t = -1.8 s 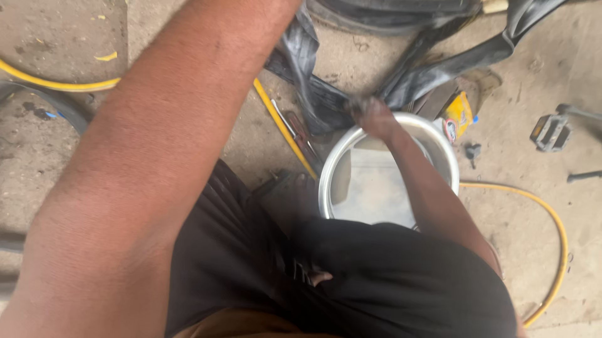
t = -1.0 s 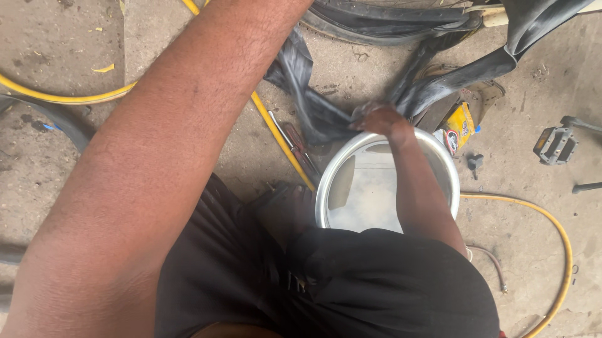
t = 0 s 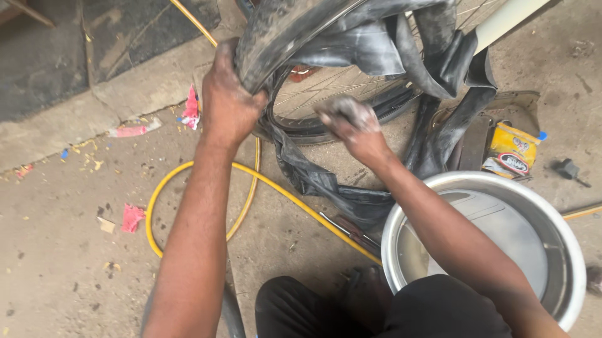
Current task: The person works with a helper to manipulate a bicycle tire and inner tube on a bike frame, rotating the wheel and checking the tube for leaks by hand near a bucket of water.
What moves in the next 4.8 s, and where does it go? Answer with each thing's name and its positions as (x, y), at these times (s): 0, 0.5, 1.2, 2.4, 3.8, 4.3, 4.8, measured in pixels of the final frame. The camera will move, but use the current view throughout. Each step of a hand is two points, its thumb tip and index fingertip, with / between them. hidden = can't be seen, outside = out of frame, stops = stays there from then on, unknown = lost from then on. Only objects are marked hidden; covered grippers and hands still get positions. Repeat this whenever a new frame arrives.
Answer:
black rubber inner tube: (362, 202) (347, 183) (347, 184) (346, 185) (344, 175) (325, 168) (323, 164)
bicycle wheel with knobby tire: (348, 52) (363, 25) (363, 31) (365, 37) (349, 53) (326, 68) (326, 68)
left hand: (263, 87)/(240, 41) (251, 72)/(227, 20) (253, 72)/(228, 22) (254, 74)/(227, 20) (261, 84)/(226, 0) (301, 154)/(276, 135) (289, 141)/(291, 139)
right hand: (327, 118)/(324, 118) (276, 66)/(271, 65) (275, 70)/(272, 65) (283, 87)/(274, 60) (284, 146)/(299, 131) (331, 135)/(336, 129) (325, 157)/(326, 165)

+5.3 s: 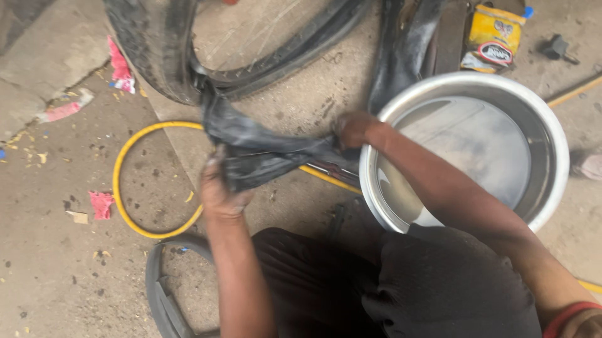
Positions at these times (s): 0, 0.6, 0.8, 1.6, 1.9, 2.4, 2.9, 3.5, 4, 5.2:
black rubber inner tube: (287, 152) (294, 158) (303, 157) (292, 144) (294, 131) (303, 110) (331, 96) (325, 97) (311, 84) (317, 85)
bicycle wheel with knobby tire: (240, 38) (240, 38) (240, 38) (240, 38) (240, 38) (240, 38) (240, 38) (237, 30) (241, 34) (249, 25)
left hand: (224, 159)/(231, 145) (194, 160)/(210, 146) (197, 162)/(215, 146) (230, 153)/(242, 141) (257, 140)/(251, 134) (268, 143)/(263, 134) (230, 119)/(163, 127) (195, 62)/(125, 64) (201, 118)/(124, 86) (204, 102)/(122, 90)
right hand: (337, 155)/(340, 137) (400, 59)/(422, 55) (413, 43)/(414, 43) (283, 150)/(280, 135) (298, 159)/(301, 132) (283, 135)/(286, 122) (289, 104)/(284, 96) (264, 92)/(264, 83) (263, 97)/(257, 87) (226, 149)/(216, 118)

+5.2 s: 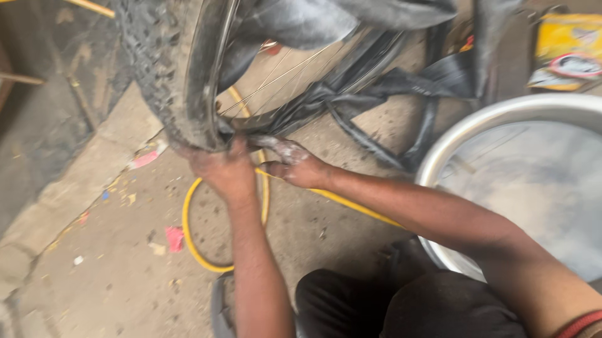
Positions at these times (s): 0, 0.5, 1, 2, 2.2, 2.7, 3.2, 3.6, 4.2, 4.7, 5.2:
black rubber inner tube: (348, 99) (358, 97) (350, 129) (423, 91) (409, 98) (353, 129) (368, 148) (325, 165) (310, 157) (351, 150) (364, 120)
bicycle wheel with knobby tire: (273, 56) (306, 18) outside outside (261, 5) (275, 49) (275, 49) (275, 49) (275, 49) (275, 49) (302, 54)
left hand: (242, 128)/(174, 127) (261, 130)/(246, 126) (211, 108)/(150, 98) (193, 42)/(86, 36) (181, 48)/(66, 43) (242, 150)/(208, 156) (272, 129)/(256, 120) (263, 143)/(251, 129) (264, 141)/(265, 137) (216, 177)/(211, 163) (199, 116)/(116, 85)
right hand: (265, 168)/(255, 140) (379, 42)/(375, 37) (393, 54)/(389, 58) outside outside (303, 140)/(304, 110) (321, 181)/(319, 166) (271, 140)/(268, 103) (259, 118)/(263, 118) (252, 146)/(249, 129) (257, 139)/(238, 101)

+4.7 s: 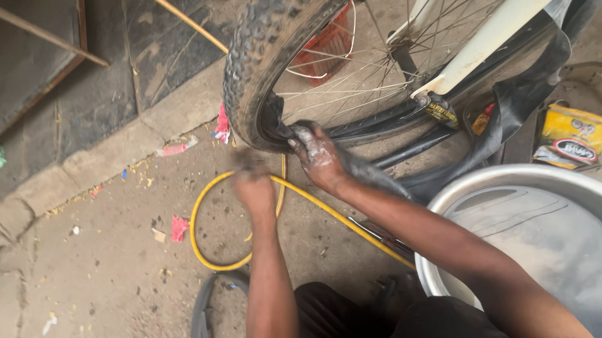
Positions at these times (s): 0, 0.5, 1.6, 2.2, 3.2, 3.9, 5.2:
black rubber inner tube: (376, 177) (395, 153) (412, 157) (386, 182) (386, 182) (383, 185) (387, 172)
bicycle wheel with knobby tire: (381, 56) (390, 64) (400, 48) (417, 29) (395, 10) (394, 66) (383, 71)
left hand: (256, 159)/(256, 146) (274, 97)/(231, 52) (260, 83)/(207, 26) (265, 82)/(221, 38) (265, 85)/(219, 42) (281, 92)/(231, 88) (335, 160)/(335, 161)
right hand: (294, 144)/(295, 130) (298, 140)/(295, 103) (276, 135)/(258, 111) (339, 52)/outside outside (406, 162)/(409, 145) (336, 169)/(352, 130)

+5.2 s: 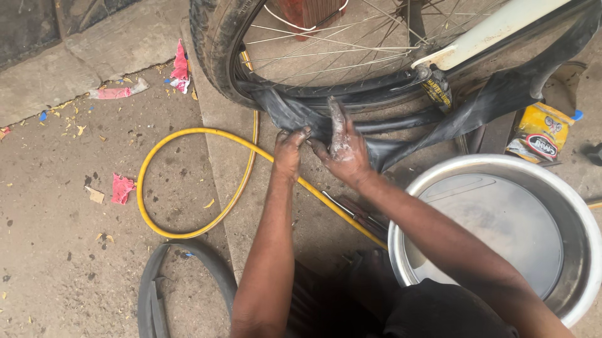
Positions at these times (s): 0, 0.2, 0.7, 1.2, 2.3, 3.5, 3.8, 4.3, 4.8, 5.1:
black rubber inner tube: (376, 150) (367, 155) (377, 129) (382, 127) (375, 135) (471, 194) (471, 194) (471, 194) (464, 117) (456, 134)
bicycle wheel with knobby tire: (376, 38) (376, 38) (369, 39) (358, 37) (361, 35) (414, 24) (513, 21) (470, 11) (459, 13) (433, 28)
left hand: (309, 132)/(309, 133) (307, 131)/(309, 135) (262, 90)/(210, 76) (246, 103)/(223, 85) (243, 105)/(201, 90) (269, 136)/(236, 110) (405, 8)/outside outside outside (323, 2)/outside
right hand: (313, 143)/(334, 100) (307, 140)/(320, 106) (319, 110)/(319, 82) (287, 109)/(285, 88) (267, 141)/(259, 107) (414, 91)/(409, 94) (440, 78)/(418, 98) (434, 82)/(435, 80) (565, 73)/(563, 76) (531, 57)/(517, 60)

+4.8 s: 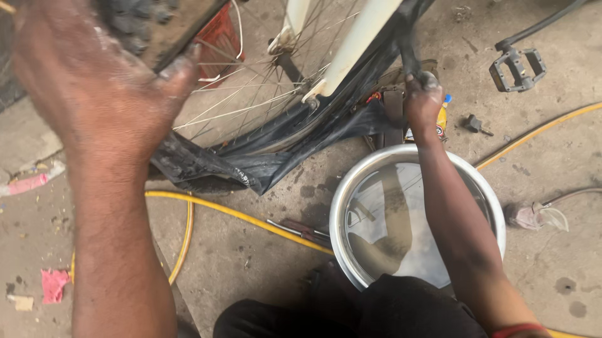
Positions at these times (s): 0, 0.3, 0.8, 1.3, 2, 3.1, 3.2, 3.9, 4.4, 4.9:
black rubber inner tube: (325, 136) (317, 152) (288, 138) (254, 154) (230, 191) (228, 233) (205, 234) (251, 205) (252, 209) (267, 178)
bicycle wheel with knobby tire: (277, 70) (268, 83) (273, 86) (245, 100) (251, 96) (251, 96) (251, 96) (251, 96) (263, 103) (272, 83)
left hand: (166, 75)/outside (175, 85)/(88, 16) (182, 81)/(94, 20) (208, 73)/(148, 63) (207, 200)/(177, 189) (181, 207)/(195, 175) (184, 215)/(203, 172) (242, 200)/(219, 188) (181, 160)/(72, 145) (144, 125)/(78, 77)
right hand: (408, 76)/(410, 78) (380, 71)/(375, 74) (330, 106)/(327, 108) (324, 138)/(322, 134) (227, 187)/(227, 164) (256, 184)/(254, 185) (242, 193)/(250, 192) (198, 203)/(200, 173) (198, 159)/(199, 151) (183, 155)/(168, 156)

